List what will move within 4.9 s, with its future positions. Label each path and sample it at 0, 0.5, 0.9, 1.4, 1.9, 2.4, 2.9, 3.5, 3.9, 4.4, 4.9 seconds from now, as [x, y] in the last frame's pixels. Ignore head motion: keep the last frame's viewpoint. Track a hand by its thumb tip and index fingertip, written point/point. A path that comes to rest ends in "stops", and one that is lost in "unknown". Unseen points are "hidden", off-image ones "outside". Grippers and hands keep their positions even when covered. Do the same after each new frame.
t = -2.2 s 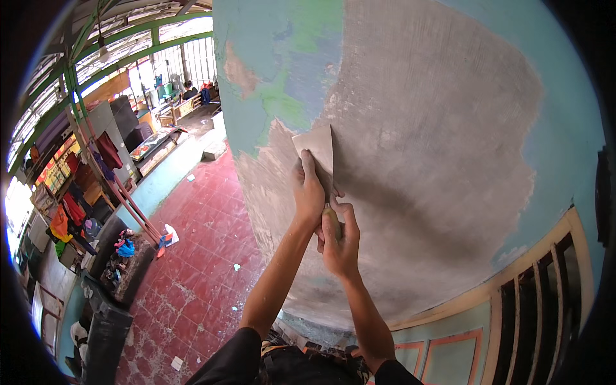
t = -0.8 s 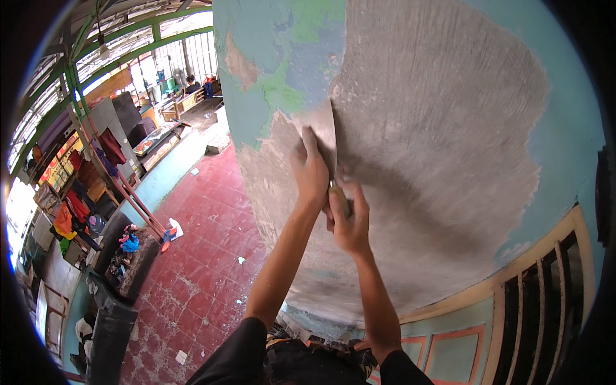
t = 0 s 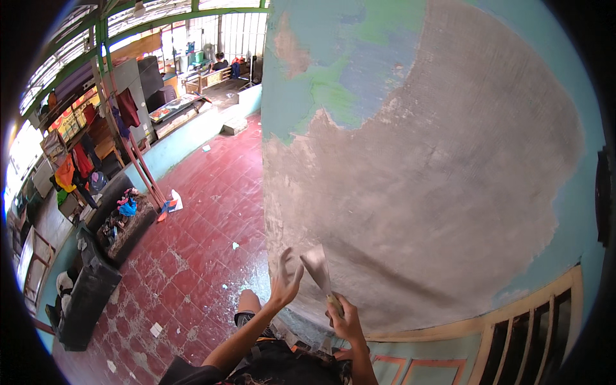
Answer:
metal paint scraper with yellowish handle: [323, 281] [317, 306] [319, 304] [315, 309] [316, 310] [304, 217] [290, 182] [289, 183] [278, 176] [287, 180] [291, 190]
left hand: [303, 267]/[291, 251] [314, 335]/[327, 314] [316, 331]/[325, 309] [311, 330]/[320, 307] [293, 304]/[298, 283] [290, 193]/[309, 201] [278, 149]/[293, 161] [278, 151]/[291, 165] [267, 143]/[281, 160] [274, 146]/[289, 164] [281, 157]/[295, 177]
right hand: [328, 305]/[328, 295] [322, 326]/[320, 317] [321, 325]/[322, 314] [319, 329]/[321, 321] [322, 330]/[324, 319] [302, 246]/[302, 232] [283, 206]/[292, 185] [280, 208]/[290, 188] [270, 198]/[282, 175] [274, 204]/[285, 185] [281, 215]/[293, 196]

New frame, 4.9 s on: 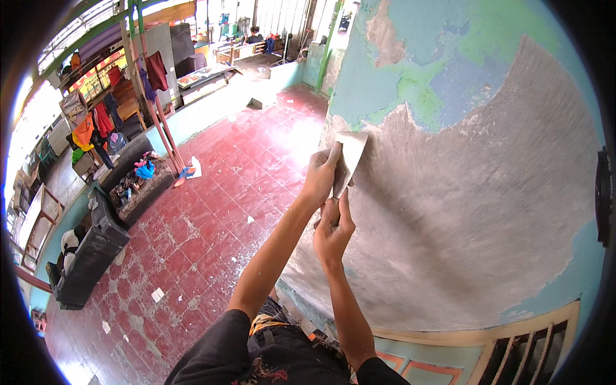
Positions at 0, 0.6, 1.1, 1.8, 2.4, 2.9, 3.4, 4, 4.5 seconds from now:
metal paint scraper with yellowish handle: [343, 177] [341, 163] [350, 186] [346, 165] [340, 154] [344, 148] [352, 188] [320, 147] [341, 149]
left hand: [337, 142]/[347, 164] [332, 129]/[340, 151] [345, 148]/[354, 168] [334, 130]/[342, 152] [330, 124]/[342, 148] [331, 116]/[343, 140] [345, 154]/[354, 177] [311, 116]/[323, 140] [329, 120]/[336, 146]
right hand: [329, 201]/[344, 183] [328, 187]/[342, 169] [339, 211]/[346, 188] [340, 186]/[345, 166] [333, 180]/[334, 164] [338, 166]/[338, 151] [346, 208]/[345, 194] [314, 168]/[320, 152] [334, 173]/[336, 160]

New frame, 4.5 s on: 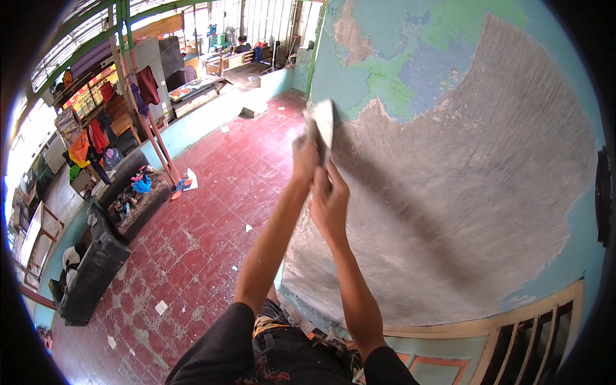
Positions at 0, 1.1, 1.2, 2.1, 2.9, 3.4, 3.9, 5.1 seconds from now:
metal paint scraper with yellowish handle: [324, 149] [299, 164] [292, 161] [339, 182] [339, 178] [338, 176] [339, 181] [343, 178]
left hand: [310, 122]/[320, 146] [289, 149]/[304, 165] [281, 145]/[297, 160] [329, 150]/[340, 178] [336, 142]/[342, 167] [336, 140]/[342, 169] [335, 144]/[336, 172] [335, 158]/[345, 198]
right hand: [318, 172]/[320, 159] [300, 178]/[299, 173] [295, 176]/[296, 168] [337, 205]/[336, 188] [333, 195]/[324, 201] [335, 193]/[324, 195] [335, 193]/[326, 203] [341, 197]/[334, 202]

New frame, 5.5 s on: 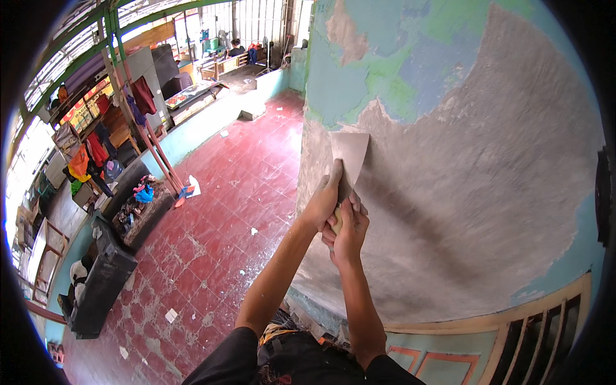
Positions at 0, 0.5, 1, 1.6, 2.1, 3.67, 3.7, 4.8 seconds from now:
metal paint scraper with yellowish handle: [346, 180] [338, 162] [350, 197] [350, 196] [350, 187] [349, 176] [347, 171] [345, 161]
left hand: [336, 156]/[349, 192] [327, 139]/[347, 175] [341, 172]/[357, 190] [344, 200]/[368, 209] [350, 196]/[360, 227] [342, 175]/[351, 218] [342, 173]/[350, 215] [339, 158]/[348, 201]
right hand: [344, 198]/[340, 203] [339, 182]/[332, 200] [340, 228]/[347, 208] [340, 229]/[336, 228] [347, 221]/[336, 219] [341, 207]/[337, 205] [340, 202]/[337, 200] [340, 192]/[339, 188]

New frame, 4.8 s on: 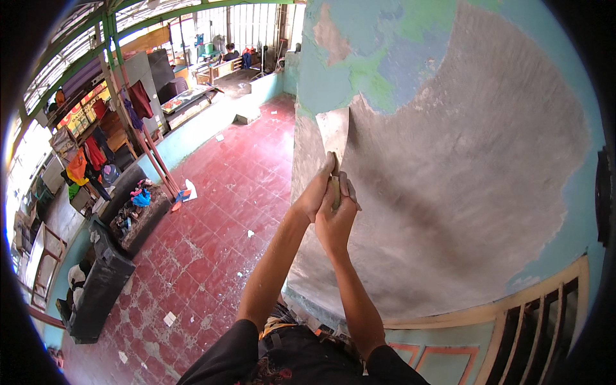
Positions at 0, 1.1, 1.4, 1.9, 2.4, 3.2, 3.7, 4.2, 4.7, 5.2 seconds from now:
metal paint scraper with yellowish handle: [335, 156] [336, 168] [322, 145] [317, 144] [326, 150] [337, 164] [337, 173] [337, 169] [330, 162] [331, 169]
left hand: [329, 153]/[339, 193] [330, 166]/[339, 206] [316, 145]/[328, 186] [310, 141]/[324, 180] [318, 145]/[330, 187] [328, 160]/[343, 201] [330, 171]/[341, 210] [331, 165]/[341, 205] [323, 157]/[335, 196] [323, 166]/[336, 206]
right hand: [330, 184]/[331, 182] [328, 197]/[327, 191] [316, 177]/[318, 171] [312, 174]/[314, 167] [318, 180]/[321, 172] [335, 195]/[332, 189] [332, 203]/[330, 197] [332, 198]/[332, 192] [326, 190]/[329, 181] [327, 199]/[327, 195]

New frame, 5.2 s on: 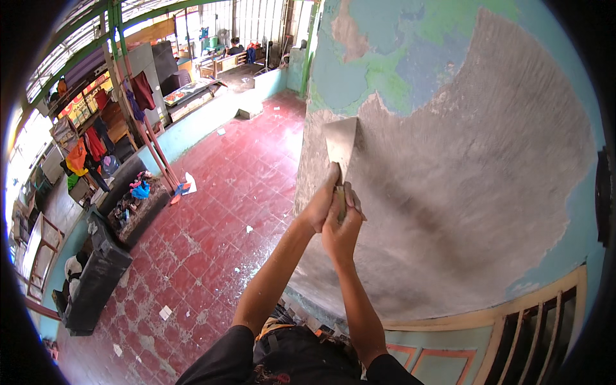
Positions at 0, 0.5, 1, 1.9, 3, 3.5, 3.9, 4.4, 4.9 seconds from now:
metal paint scraper with yellowish handle: [341, 166] [343, 161] [336, 158] [334, 150] [342, 163] [325, 135] [331, 160] [323, 156] [301, 110]
left hand: [333, 162]/[345, 204] [335, 158]/[347, 198] [328, 155]/[342, 196] [326, 144]/[336, 186] [332, 153]/[342, 191] [319, 130]/[329, 171] [325, 155]/[326, 195] [313, 150]/[321, 187] [292, 109]/[309, 139]
right hand: [336, 197]/[335, 192] [336, 188]/[341, 180] [332, 190]/[328, 182] [325, 185]/[325, 175] [333, 189]/[335, 175] [320, 165]/[324, 153] [317, 187]/[320, 176] [311, 184]/[316, 176] [298, 136]/[300, 132]

